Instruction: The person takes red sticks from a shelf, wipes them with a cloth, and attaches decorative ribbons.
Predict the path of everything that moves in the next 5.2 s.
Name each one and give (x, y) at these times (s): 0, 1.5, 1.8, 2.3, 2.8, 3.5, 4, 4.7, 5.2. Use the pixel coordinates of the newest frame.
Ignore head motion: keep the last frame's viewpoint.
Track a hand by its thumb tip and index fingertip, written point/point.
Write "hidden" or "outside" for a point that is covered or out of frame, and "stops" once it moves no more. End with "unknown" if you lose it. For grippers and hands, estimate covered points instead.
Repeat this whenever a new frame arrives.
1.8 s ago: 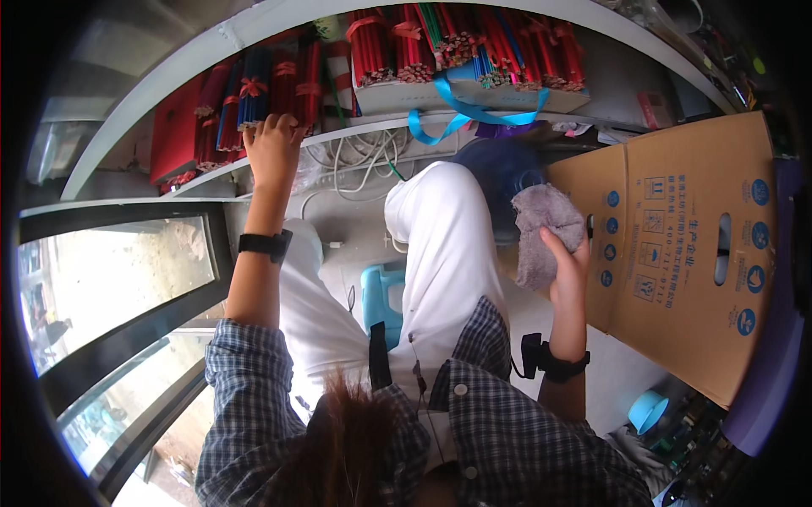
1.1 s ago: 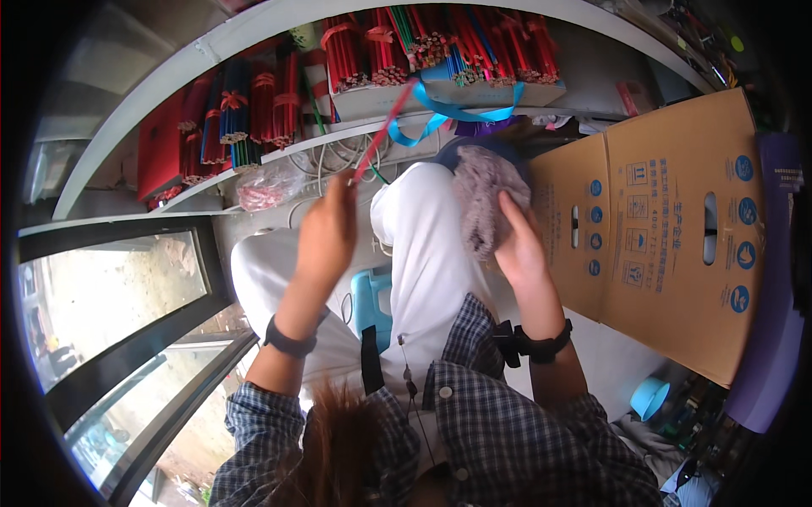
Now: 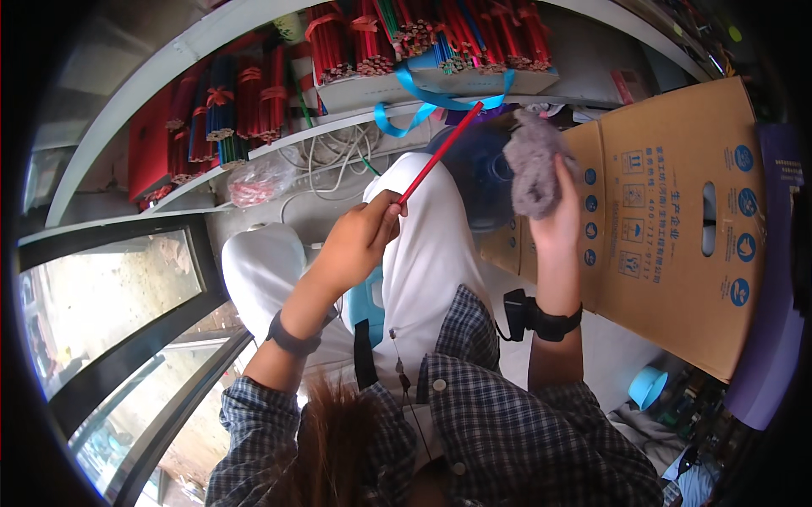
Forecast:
gray-purple cloth: (535, 162) (533, 171) (450, 196) (554, 164) (436, 202) (532, 191) (509, 219) stops
red pencil: (436, 157) (444, 154) (472, 182) (393, 147) (452, 188) (390, 103) hidden hidden hidden
left hand: (398, 209)/(397, 216) (389, 187)/(389, 193) (433, 224)/(427, 216) (372, 207)/(371, 214) (402, 223)/(391, 212) (353, 149)/(352, 134) (454, 43)/(459, 21) (273, 129)/(255, 104) (255, 135)/(253, 121)
right hand: (559, 158)/(544, 142) (541, 168)/(545, 153) (456, 197)/(454, 173) (572, 158)/(558, 145) (437, 215)/(448, 176) (535, 210)/(548, 179) (509, 235)/(523, 205) (505, 237)/(518, 205) (504, 233)/(517, 201)

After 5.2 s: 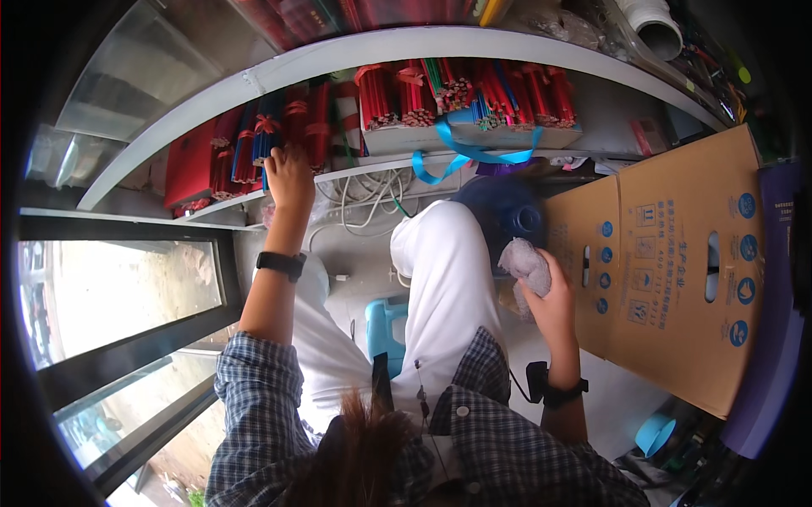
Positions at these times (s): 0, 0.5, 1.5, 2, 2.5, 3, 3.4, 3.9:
gray-purple cloth: (525, 266) (528, 261) (403, 243) (381, 253) (459, 205) (383, 273) (367, 270) (510, 175)
red pencil: hidden hidden (366, 207) (395, 236) (360, 241) (367, 255) (363, 286) (316, 236)
left hand: (299, 165)/(298, 151) (299, 169)/(299, 153) (335, 258)/(336, 266) (359, 298)/(359, 304) (332, 296)/(343, 313) (337, 287)/(336, 265) (346, 298)/(338, 289) (313, 295)/(330, 304)
right hand: (525, 281)/(539, 252) (529, 276)/(543, 247) (413, 233)/(402, 217) (385, 243)/(382, 226) (480, 196)/(462, 184) (382, 278)/(379, 238) (394, 268)/(365, 256) (505, 188)/(518, 152)

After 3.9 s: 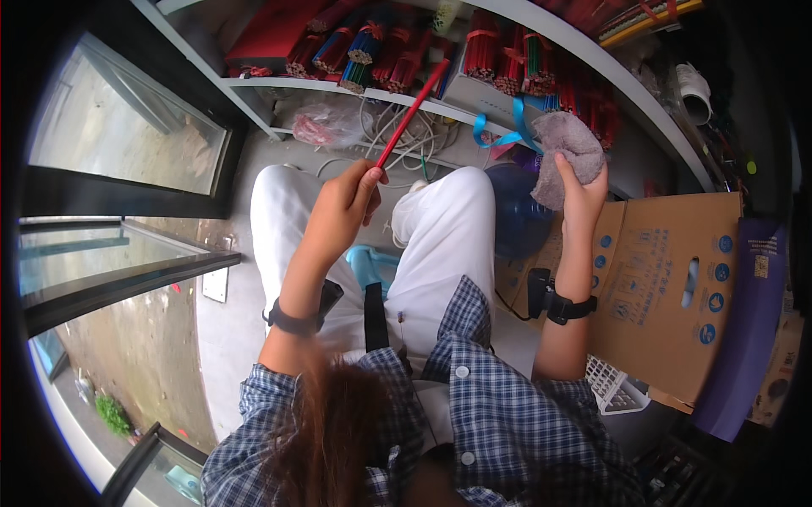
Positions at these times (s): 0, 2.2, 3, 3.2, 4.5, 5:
gray-purple cloth: (565, 150) (528, 208) (591, 146) (565, 190) (529, 233) (516, 196)
red pencil: (407, 119) (533, 117) hidden hidden hidden hidden
left hand: (377, 169)/(383, 187) (490, 179)/(497, 164) (399, 137)/(403, 127) (388, 98)/(387, 76) (378, 85)/(371, 82) (396, 144)/(387, 147)
right hand: (558, 157)/(576, 136) (533, 212)/(537, 190) (589, 140)/(594, 132) (569, 186)/(577, 177) (528, 234)/(540, 223) (529, 196)/(532, 182)

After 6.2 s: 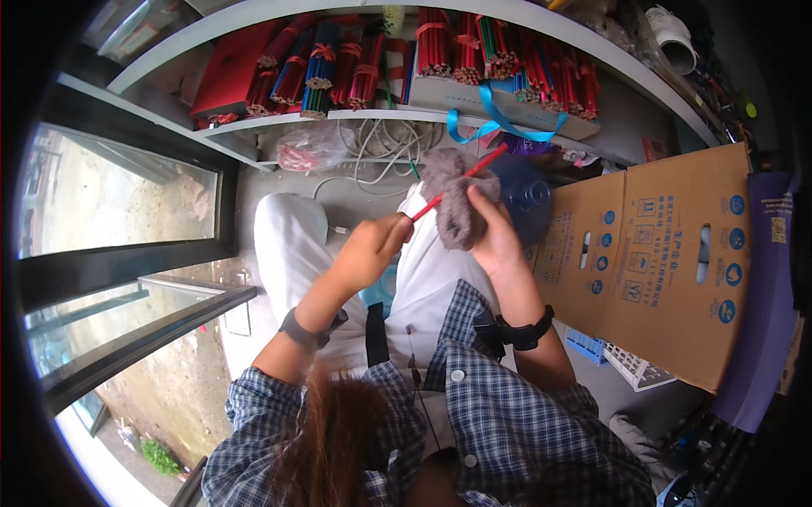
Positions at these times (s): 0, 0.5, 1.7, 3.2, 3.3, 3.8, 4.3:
gray-purple cloth: (454, 195) (449, 186) (440, 202) (577, 108) (575, 103) (566, 177) (525, 238)
red pencil: (454, 185) (439, 197) (469, 180) hidden hidden hidden hidden
left hand: (407, 222)/(401, 239) (394, 194)/(388, 165) (426, 221)/(416, 249) (412, 227)/(415, 219) (411, 226)/(414, 219) (393, 189)/(396, 175) (348, 107)/(346, 92)
right hand: (471, 190)/(464, 172) (467, 205)/(457, 168) (450, 197)/(445, 177) (572, 100)/(565, 91) (570, 94)/(565, 86) (570, 174)/(580, 155) (528, 240)/(542, 220)

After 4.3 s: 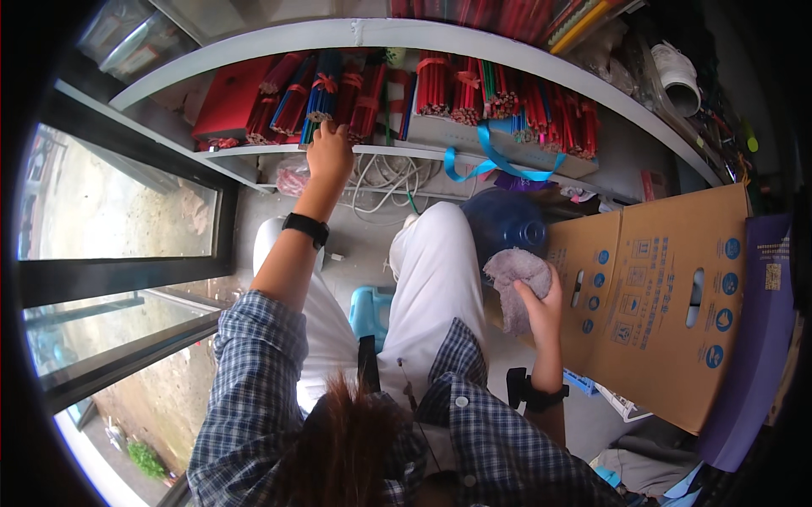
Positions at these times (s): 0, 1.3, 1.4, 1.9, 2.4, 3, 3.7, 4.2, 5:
gray-purple cloth: (515, 279) (490, 238) (463, 227) (424, 244) (437, 244) (527, 201) (466, 221) (461, 221) (443, 236)
red pencil: hidden (350, 145) (404, 161) (450, 219) (464, 222) (412, 195) (446, 205) (458, 226) (463, 209)
left hand: (346, 140)/(344, 124) (343, 187)/(338, 194) (368, 211)/(363, 215) (401, 273)/(387, 269) (409, 274)/(400, 272) (367, 251)/(359, 257) (393, 258)/(387, 261) (412, 265)/(403, 265) (424, 273)/(417, 273)
right hand: (519, 281)/(533, 261) (508, 238)/(501, 222) (483, 224)/(472, 207) (422, 250)/(426, 217) (445, 232)/(443, 210) (554, 198)/(539, 178) (474, 232)/(474, 195) (471, 209)/(468, 190) (458, 228)/(459, 206)

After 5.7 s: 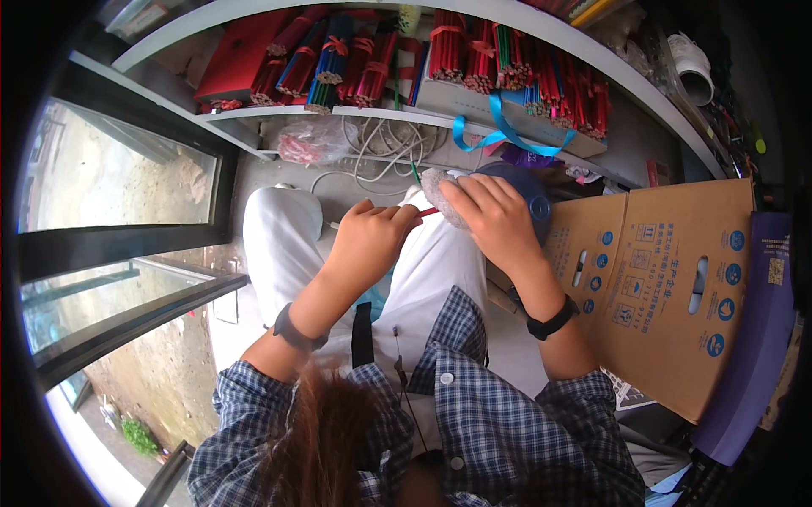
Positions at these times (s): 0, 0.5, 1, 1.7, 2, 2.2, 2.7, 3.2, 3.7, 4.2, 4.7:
gray-purple cloth: (443, 196) (550, 151) (446, 204) (528, 188) (437, 254) (447, 249) (462, 241) (554, 133) (543, 130) (513, 244) (514, 234)
red pencil: (431, 212) (416, 161) (466, 189) (408, 152) (408, 169) (405, 147) (437, 144) hidden hidden hidden hidden
left hand: (414, 223)/(407, 218) (379, 200)/(373, 206) (424, 221)/(422, 249) (395, 206)/(403, 227) (416, 200)/(429, 196) (420, 195)/(433, 191) (408, 194)/(424, 184) (360, 186)/(371, 176) (358, 184)/(368, 173) (344, 104)/(335, 99) (337, 108)/(330, 113)
right hand: (466, 206)/(449, 182) (544, 160)/(561, 136) (450, 203)/(451, 177) (537, 183)/(535, 162) (443, 261)/(435, 220) (448, 260)/(441, 217) (466, 249)/(466, 209) (559, 123)/(563, 109) (545, 126)/(564, 106) (511, 241)/(531, 222) (512, 232)/(533, 215)

